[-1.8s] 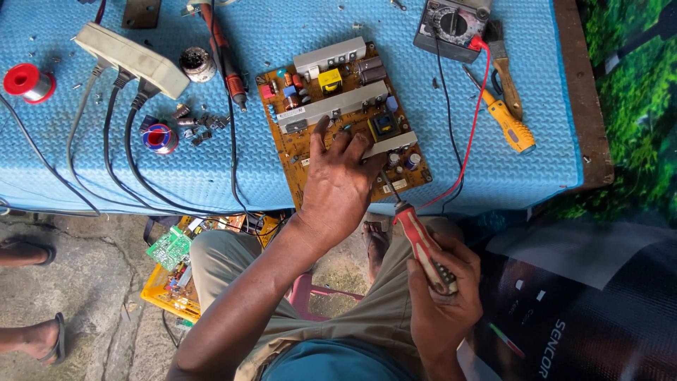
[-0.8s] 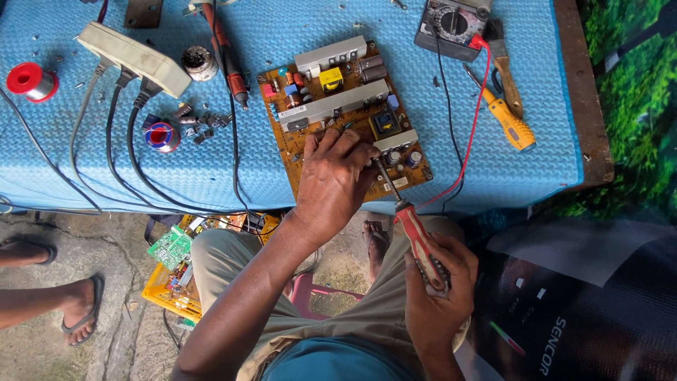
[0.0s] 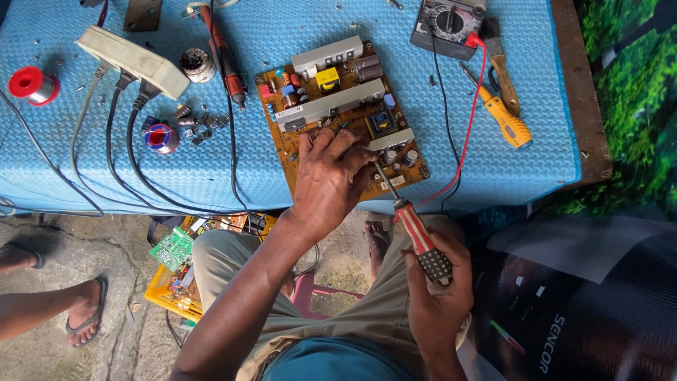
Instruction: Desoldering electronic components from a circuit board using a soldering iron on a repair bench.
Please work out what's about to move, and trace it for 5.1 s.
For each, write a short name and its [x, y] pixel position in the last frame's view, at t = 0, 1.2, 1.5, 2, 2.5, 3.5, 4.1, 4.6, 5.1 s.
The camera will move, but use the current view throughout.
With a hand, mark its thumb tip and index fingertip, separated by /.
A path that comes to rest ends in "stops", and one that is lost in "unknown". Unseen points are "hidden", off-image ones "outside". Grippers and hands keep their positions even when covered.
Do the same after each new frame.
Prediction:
screwdriver with stars-and-stripes handle: [415, 229] [430, 232] [425, 233] [426, 232] [436, 230] [396, 224] [396, 226] [392, 225] [391, 221]
left hand: [376, 162]/[373, 159] [373, 158]/[377, 155] [274, 132]/[271, 126] [196, 119]/[203, 111] [200, 114]/[207, 100] [379, 167]/[372, 138] stops
right hand: [410, 259]/[430, 239] [435, 266]/[456, 245] [430, 268]/[451, 246] [429, 265]/[452, 245] [437, 265]/[461, 245] [391, 261]/[406, 244] [389, 259]/[406, 247] [384, 259]/[402, 245] [384, 257]/[389, 253]

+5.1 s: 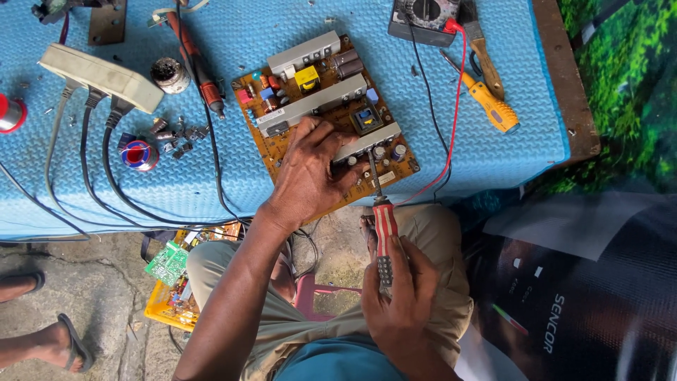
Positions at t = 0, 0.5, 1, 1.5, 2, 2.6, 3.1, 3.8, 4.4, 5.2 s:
screwdriver with stars-and-stripes handle: [384, 220] [383, 217] [393, 213] [394, 214] [392, 214] [397, 214] [401, 219] stops
left hand: [367, 165]/[356, 140] [366, 162]/[354, 137] [366, 163]/[353, 138] [363, 164]/[354, 142] [361, 167]/[353, 145] [360, 162]/[353, 142] [404, 237]/[429, 214] [402, 232]/[420, 213] [406, 228]/[427, 211] [407, 220]/[413, 217]
right hand: [380, 258]/[385, 253] [374, 258]/[389, 235] [387, 238]/[401, 206] [391, 233]/[401, 201] [398, 231]/[394, 207] [404, 234]/[412, 217] [404, 241]/[416, 224] [400, 250]/[391, 244] [412, 269]/[406, 239] [408, 262]/[420, 239]

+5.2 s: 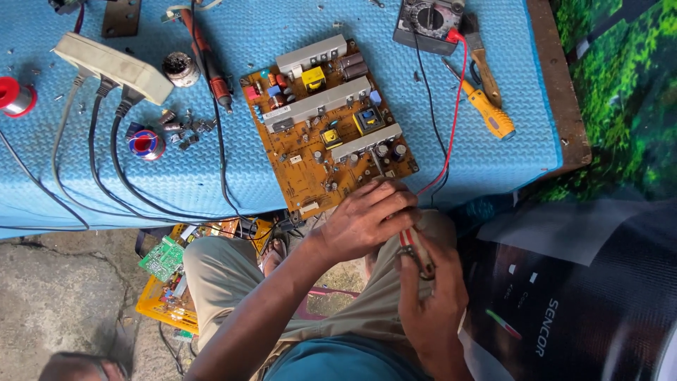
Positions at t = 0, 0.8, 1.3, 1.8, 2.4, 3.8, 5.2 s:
left hand: [409, 216]/[414, 215] [411, 241]/[430, 216] [410, 232]/[428, 212] [412, 229]/[437, 216] [404, 228]/[431, 219] [400, 226]/[416, 214] [401, 231]/[422, 214]
right hand: [407, 257]/[420, 236] [417, 263]/[392, 249] [410, 262]/[423, 240] [402, 262]/[416, 243] [395, 262]/[413, 240] [388, 257]/[406, 235] [394, 260]/[409, 231]

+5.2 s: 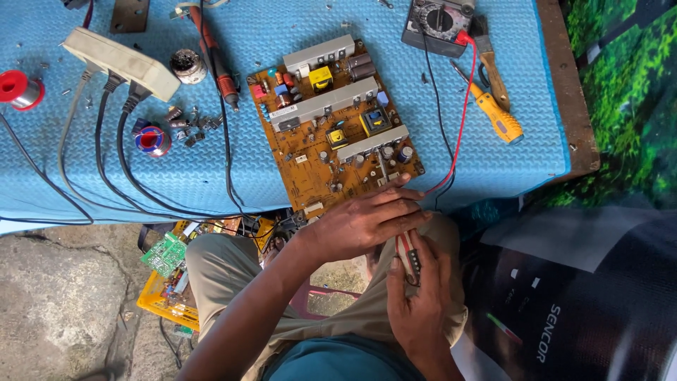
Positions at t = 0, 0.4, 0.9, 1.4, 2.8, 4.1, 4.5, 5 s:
left hand: [407, 233]/[429, 216] [406, 232]/[429, 216] [407, 218]/[432, 211] [410, 219]/[431, 211] [409, 219]/[430, 210] [404, 224]/[414, 221] [403, 219]/[404, 223] [405, 209]/[412, 213]
right hand: [399, 262]/[415, 233] [400, 261]/[416, 233] [410, 259]/[418, 229] [409, 260]/[419, 229] [411, 258]/[427, 229] [399, 263]/[411, 236] [387, 261]/[405, 236] [410, 269]/[440, 233]

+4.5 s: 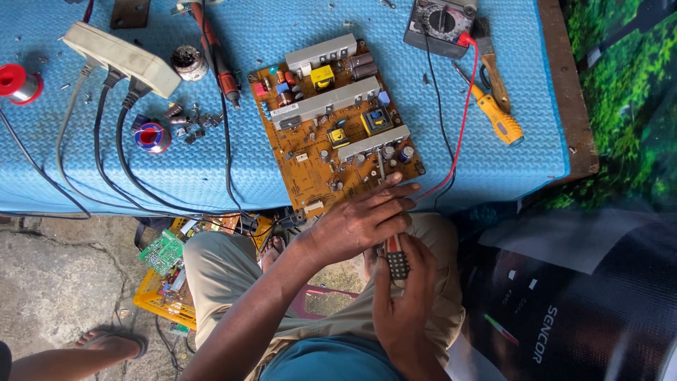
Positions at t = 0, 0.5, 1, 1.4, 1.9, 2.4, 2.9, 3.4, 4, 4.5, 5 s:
screwdriver with stars-and-stripes handle: [390, 220] [404, 220] [403, 225] [402, 226] [405, 224] [407, 224] [405, 222] [407, 222] [409, 221] [407, 223] [410, 218]
left hand: [402, 220]/[403, 224] [405, 210]/[411, 214] [405, 215]/[406, 217] [401, 216]/[410, 213] [402, 220]/[420, 205] [403, 211]/[423, 199] [401, 210]/[420, 195] [401, 210]/[420, 193] [402, 210]/[421, 193] [400, 208]/[420, 199] [402, 206]/[419, 191]
right hand: [385, 261]/[403, 237] [408, 270]/[439, 234] [403, 263]/[413, 235] [414, 258]/[403, 231] [396, 252]/[408, 227] [402, 253]/[406, 234] [405, 260]/[394, 240] [408, 258]/[398, 235] [409, 257]/[407, 234] [403, 256]/[406, 234] [422, 257]/[406, 232]

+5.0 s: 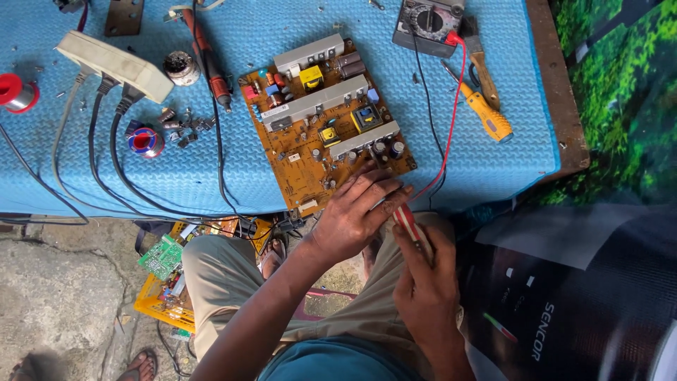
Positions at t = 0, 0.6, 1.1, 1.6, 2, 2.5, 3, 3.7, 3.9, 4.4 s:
right hand: [415, 253]/[398, 229] [403, 254]/[419, 222] [397, 257]/[403, 226] [391, 258]/[429, 219] [394, 249]/[394, 228] [396, 250]/[400, 224] [397, 249]/[399, 220] [392, 259]/[420, 223] [411, 254]/[409, 223] [412, 246]/[396, 223]

